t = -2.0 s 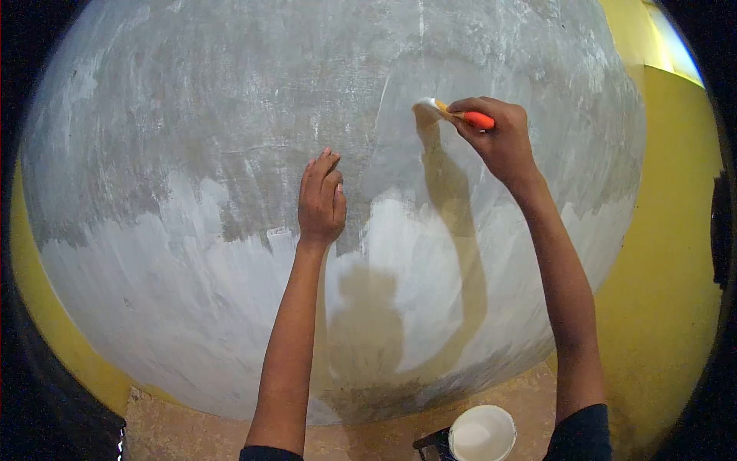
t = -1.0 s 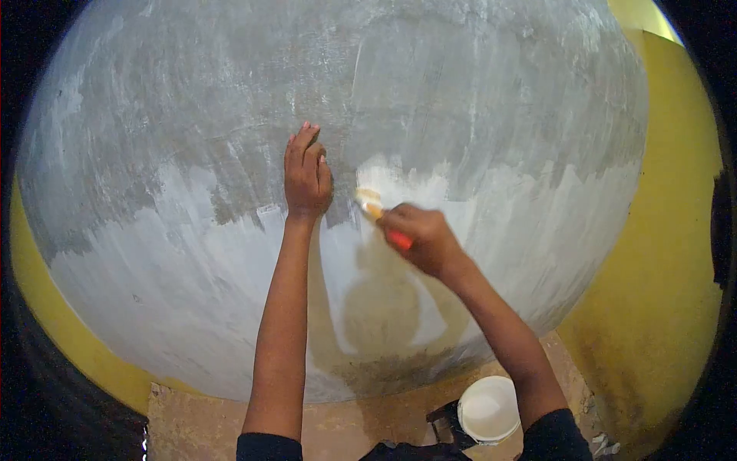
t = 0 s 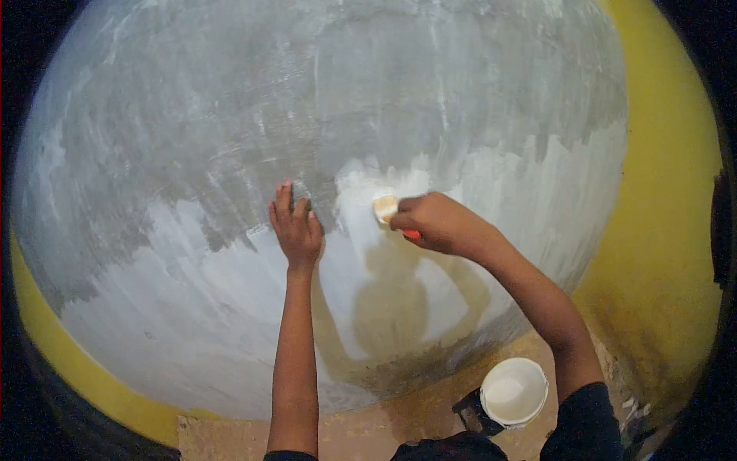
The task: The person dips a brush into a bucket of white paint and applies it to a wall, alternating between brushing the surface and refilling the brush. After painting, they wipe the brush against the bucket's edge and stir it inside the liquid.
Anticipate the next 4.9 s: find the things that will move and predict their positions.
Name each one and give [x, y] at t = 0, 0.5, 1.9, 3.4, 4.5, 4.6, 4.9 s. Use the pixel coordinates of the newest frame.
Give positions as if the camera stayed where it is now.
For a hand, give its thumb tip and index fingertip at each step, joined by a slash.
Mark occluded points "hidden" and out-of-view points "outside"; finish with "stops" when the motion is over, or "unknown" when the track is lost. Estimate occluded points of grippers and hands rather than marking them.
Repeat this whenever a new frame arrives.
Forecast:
paintbrush with yellow and orange handle: [397, 218] [386, 209] [485, 365] [583, 324] [522, 312] [521, 311] [514, 310]
left hand: [310, 212]/[306, 198] [308, 213]/[305, 199] [431, 416]/[428, 412] [578, 330]/[579, 330] [497, 327]/[497, 326] [493, 328]/[486, 326] [506, 320]/[499, 318]
right hand: [410, 229]/[405, 226] [397, 236]/[392, 228] [498, 371]/[493, 368] [590, 330]/[592, 329] [535, 315]/[532, 315] [534, 314]/[531, 314] [526, 313]/[525, 313]

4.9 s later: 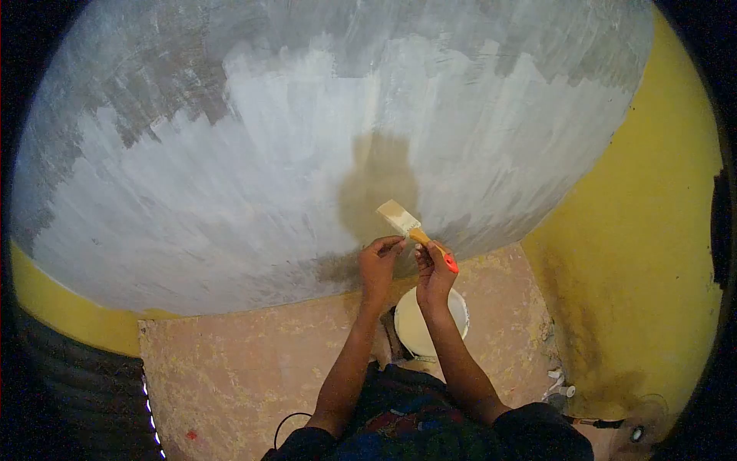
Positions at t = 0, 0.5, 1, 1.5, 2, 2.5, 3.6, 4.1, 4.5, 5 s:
paintbrush with yellow and orange handle: [419, 235] [406, 235] [412, 239] [403, 250] [399, 252] [390, 258] [411, 249] [427, 250] [458, 263] [472, 284]
left hand: [405, 244]/[399, 239] [387, 240]/[384, 239] [380, 247]/[381, 246] [387, 252]/[388, 251] [386, 254]/[388, 254] [376, 255]/[376, 255] [356, 245]/[356, 244] [339, 241]/[347, 241] [359, 255]/[361, 259] [417, 282]/[414, 276]
right hand: [433, 244]/[433, 242] [415, 245]/[422, 243] [418, 250]/[424, 246] [404, 261]/[413, 257] [400, 263]/[408, 259] [392, 269]/[399, 265] [414, 262]/[417, 261] [426, 272]/[426, 270] [460, 275]/[462, 273] [479, 284]/[482, 281]

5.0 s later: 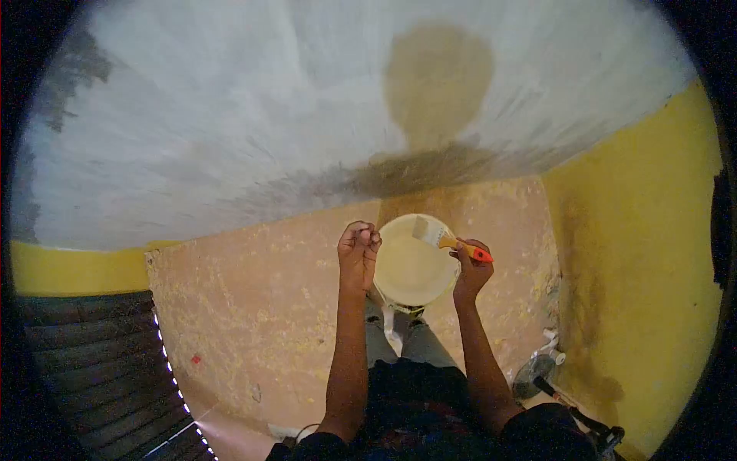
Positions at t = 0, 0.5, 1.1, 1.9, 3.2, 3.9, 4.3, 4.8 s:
paintbrush with yellow and orange handle: [451, 243] [409, 257] [401, 254] [405, 253] [379, 269] [305, 287] [286, 288] [287, 287]
white paint bucket: [415, 260] [413, 257] [413, 257] [414, 256] [370, 276] [307, 289] [294, 290] [297, 289]
small dark stool: [324, 295] [324, 295] [324, 295] [324, 295] [328, 243] [277, 257] stops
left hand: [361, 236]/[362, 225] [367, 249]/[369, 248] [371, 248]/[375, 253] [370, 248]/[374, 252] [328, 267]/[338, 266] [274, 276]/[283, 275] [253, 279]/[260, 273] [256, 280]/[263, 280]
right hand: [461, 244]/[468, 241] [412, 257]/[414, 255] [402, 256]/[407, 251] [406, 254]/[408, 251] [382, 271]/[399, 254] [304, 289]/[324, 276] [287, 288]/[289, 285] [286, 287]/[289, 286]

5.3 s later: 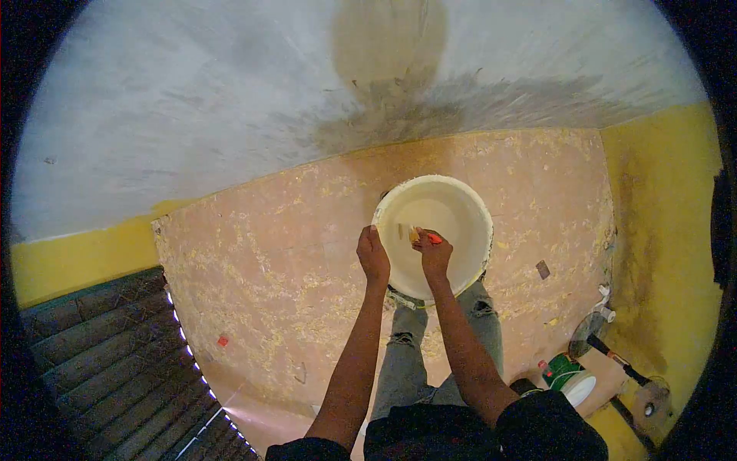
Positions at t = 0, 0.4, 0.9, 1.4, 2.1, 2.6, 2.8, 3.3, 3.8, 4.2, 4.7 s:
paintbrush with yellow and orange handle: [418, 236] [417, 238] [418, 246] [406, 234] [418, 247] [433, 247] [460, 266] [595, 222] hidden hidden hidden
left hand: [373, 226]/[380, 229] [373, 226]/[379, 230] [372, 227]/[377, 229] [372, 226]/[376, 229] [372, 226]/[377, 229] [365, 233]/[369, 230] [342, 256]/[343, 250] [315, 222]/[345, 195] unknown
right hand: [419, 230]/[417, 232] [423, 229]/[418, 233] [425, 231]/[422, 241] [403, 237]/[408, 234] [419, 237]/[421, 245] [440, 235]/[439, 240] [475, 262]/[468, 263] [615, 241]/[601, 231] unknown

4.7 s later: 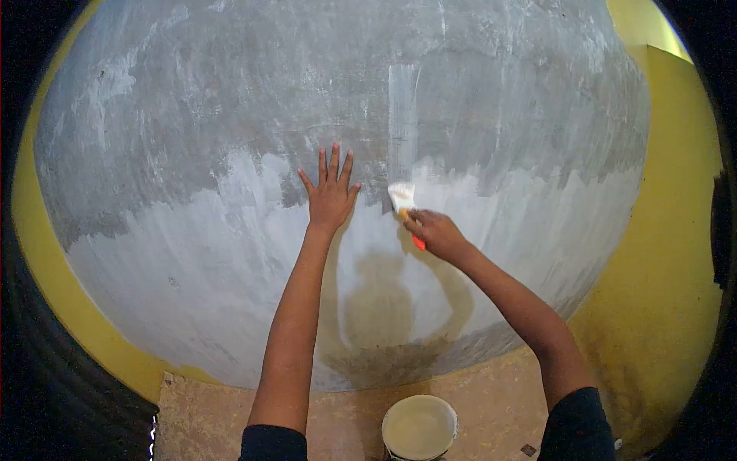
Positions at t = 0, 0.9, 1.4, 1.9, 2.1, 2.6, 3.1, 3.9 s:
paintbrush with yellow and orange handle: [407, 217] [408, 171] [407, 156] [413, 244] [423, 189] [385, 234] [393, 114] [381, 92]
right hand: [415, 227]/[407, 215] [412, 188]/[405, 170] [415, 165]/[404, 155] [423, 258]/[412, 247] [431, 199]/[417, 188] [395, 244]/[387, 232] [399, 124]/[392, 113] [387, 101]/[382, 91]

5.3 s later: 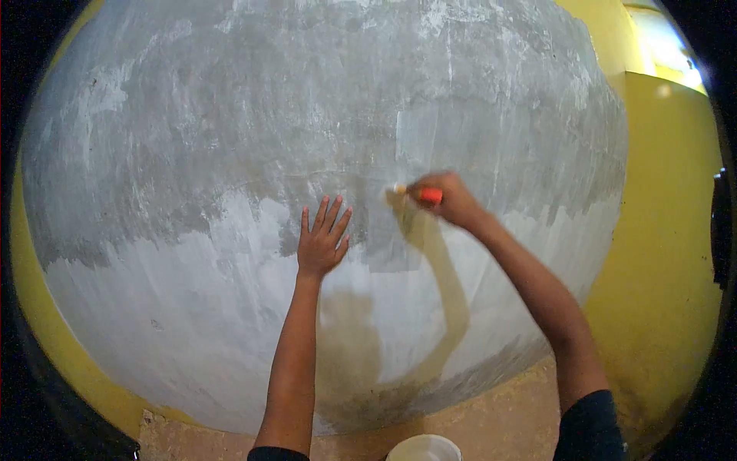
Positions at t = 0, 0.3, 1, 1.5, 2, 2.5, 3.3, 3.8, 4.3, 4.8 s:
paintbrush with yellow and orange handle: [412, 192] [416, 92] [425, 154] [408, 244] [450, 144] [440, 257] [405, 223] [407, 80] [392, 213] [395, 106]
left hand: [346, 235]/[351, 207] [346, 234]/[351, 209] [344, 234]/[350, 209] [343, 234]/[349, 209] [343, 234]/[348, 209] [343, 234]/[348, 210] [333, 227]/[326, 201] [337, 231]/[340, 203] stops
right hand: [418, 202]/[412, 195] [422, 101]/[415, 90] [430, 162]/[425, 154] [414, 267]/[404, 249] [457, 152]/[450, 142] [446, 274]/[438, 262] [414, 234]/[407, 224] [412, 91]/[404, 80] [403, 225]/[388, 210] [404, 117]/[389, 103]

